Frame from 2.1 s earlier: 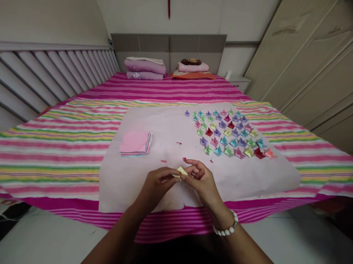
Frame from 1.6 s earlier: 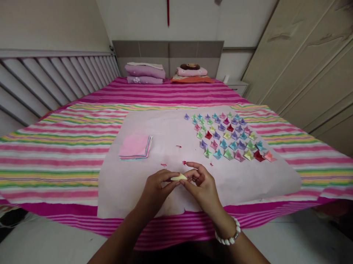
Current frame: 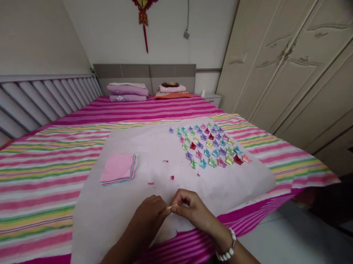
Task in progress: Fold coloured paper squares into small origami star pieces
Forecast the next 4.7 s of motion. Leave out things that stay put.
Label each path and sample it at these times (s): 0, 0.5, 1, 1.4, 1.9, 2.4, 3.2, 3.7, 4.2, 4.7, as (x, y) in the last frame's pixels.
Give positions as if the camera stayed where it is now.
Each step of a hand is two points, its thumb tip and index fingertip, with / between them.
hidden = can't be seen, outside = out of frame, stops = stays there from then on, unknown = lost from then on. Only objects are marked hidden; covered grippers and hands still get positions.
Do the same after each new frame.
small yellow origami piece: (170, 208) (172, 227) (171, 221) (168, 195) (167, 181) (167, 177) stops
left hand: (170, 208)/(164, 219) (173, 226)/(158, 238) (169, 214)/(165, 229) (166, 191)/(165, 202) (165, 184)/(164, 183) (165, 179)/(164, 179) (164, 177)/(166, 178) (161, 180)/(164, 177) (162, 182)/(167, 178) (162, 180)/(167, 177)
right hand: (169, 208)/(174, 211) (171, 224)/(178, 225) (171, 213)/(179, 217) (168, 190)/(176, 196) (168, 177)/(173, 184) (169, 177)/(168, 176) (170, 175)/(170, 177) (173, 176)/(171, 176) stops

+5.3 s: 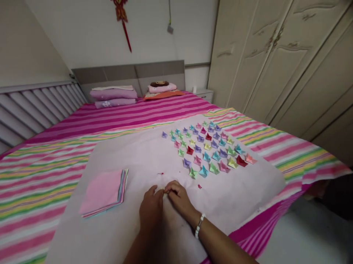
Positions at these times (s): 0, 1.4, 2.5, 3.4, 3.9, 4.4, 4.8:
small yellow origami piece: (165, 193) (165, 196) (164, 155) (166, 142) stops
left hand: (159, 195)/(163, 191) (162, 195)/(168, 195) (157, 211)/(160, 203) unknown
right hand: (170, 194)/(165, 194) (169, 199)/(166, 202) (169, 157)/(167, 159) (166, 144)/(168, 141) (154, 165)/(152, 165) (126, 200)/(117, 192) (127, 202)/(118, 192)

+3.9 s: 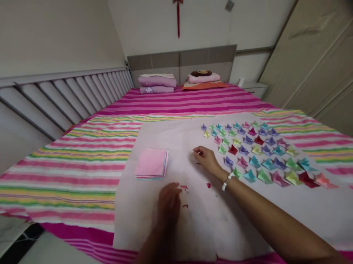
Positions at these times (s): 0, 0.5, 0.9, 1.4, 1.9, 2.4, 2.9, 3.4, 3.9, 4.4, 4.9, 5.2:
pink paper square: (151, 162) (151, 162) (151, 162) (153, 159) (148, 159) (167, 171) (189, 177) (200, 190) (206, 212) (200, 189) (200, 192) (193, 194)
left hand: (175, 194)/(181, 190) (157, 175)/(156, 165) (157, 175)/(156, 166) (156, 172)/(156, 167) (144, 162)/(144, 165) (153, 168)/(156, 161) (176, 183)/(174, 182) (176, 205)/(169, 173) (182, 209)/(181, 191) (181, 194)/(182, 191) (188, 189)/(182, 173) (189, 188)/(190, 185)
right hand: (195, 152)/(192, 151) (168, 175)/(161, 165) (167, 176)/(161, 165) (167, 177)/(162, 166) (167, 177)/(163, 164) (189, 174)/(184, 173) (203, 186)/(200, 177) (217, 189)/(211, 174) (220, 202)/(212, 184) (215, 193)/(220, 198) (211, 195)/(207, 187) (215, 194)/(211, 180)

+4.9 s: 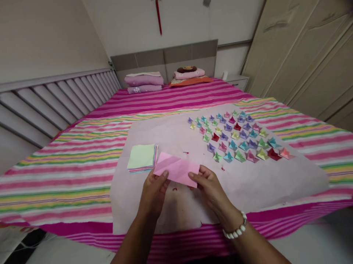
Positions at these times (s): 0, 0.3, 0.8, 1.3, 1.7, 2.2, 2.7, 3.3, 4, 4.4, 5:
pink paper square: (177, 169) (172, 172) (172, 171) (179, 174) (186, 179) (186, 184) (185, 183) (184, 186) (188, 187) (189, 188) (189, 191)
left hand: (170, 171)/(167, 160) (172, 170)/(174, 169) (175, 175)/(180, 175) (181, 181)/(184, 181) (181, 185)/(176, 167) (184, 184)/(184, 183) (181, 180)/(182, 178) (182, 180)/(184, 184) (181, 184)/(181, 191) (182, 185)/(181, 193) (182, 187)/(184, 195)
right hand: (189, 173)/(188, 168) (193, 172)/(190, 162) (188, 180)/(188, 181) (185, 181)/(186, 169) (187, 177)/(186, 175) (184, 180)/(189, 171) (194, 166)/(191, 172) (187, 177)/(186, 179) (187, 177)/(186, 180) (188, 176)/(187, 181) (189, 175)/(185, 170)

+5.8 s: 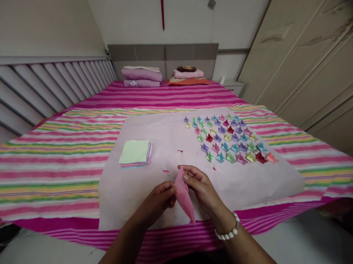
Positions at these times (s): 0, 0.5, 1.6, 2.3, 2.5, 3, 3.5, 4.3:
pink paper square: (184, 194) (178, 183) (179, 180) (179, 181) (178, 183) (178, 183) (188, 197) (189, 198)
left hand: (177, 187)/(176, 196) (173, 182)/(173, 187) (173, 181)/(176, 187) (175, 182)/(176, 186) (175, 181)/(176, 185) (174, 181)/(176, 185) (184, 191)/(182, 199) (185, 193)/(183, 201)
right hand: (182, 175)/(179, 168) (181, 190)/(177, 171) (180, 188)/(182, 184) (187, 178)/(185, 190) (184, 182)/(186, 190) (184, 183)/(185, 189) (188, 174)/(184, 174) (187, 176)/(185, 176)

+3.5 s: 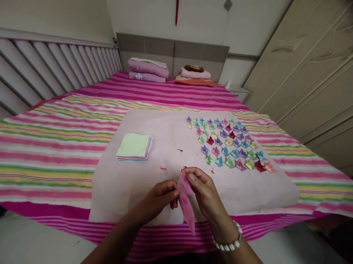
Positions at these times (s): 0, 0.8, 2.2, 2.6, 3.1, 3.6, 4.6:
pink paper square: (185, 197) (186, 199) (184, 197) (181, 190) (177, 182) (183, 183) (181, 186)
left hand: (181, 191)/(179, 199) (182, 193)/(179, 200) (179, 191)/(177, 198) (177, 187)/(175, 194) (171, 178)/(174, 179) (173, 182)/(174, 177) (165, 171)/(170, 169)
right hand: (188, 174)/(184, 173) (186, 176)/(184, 176) (184, 185)/(181, 179) (186, 185)/(184, 168) (176, 198)/(179, 173) (182, 185)/(178, 184) (183, 190)/(178, 183)

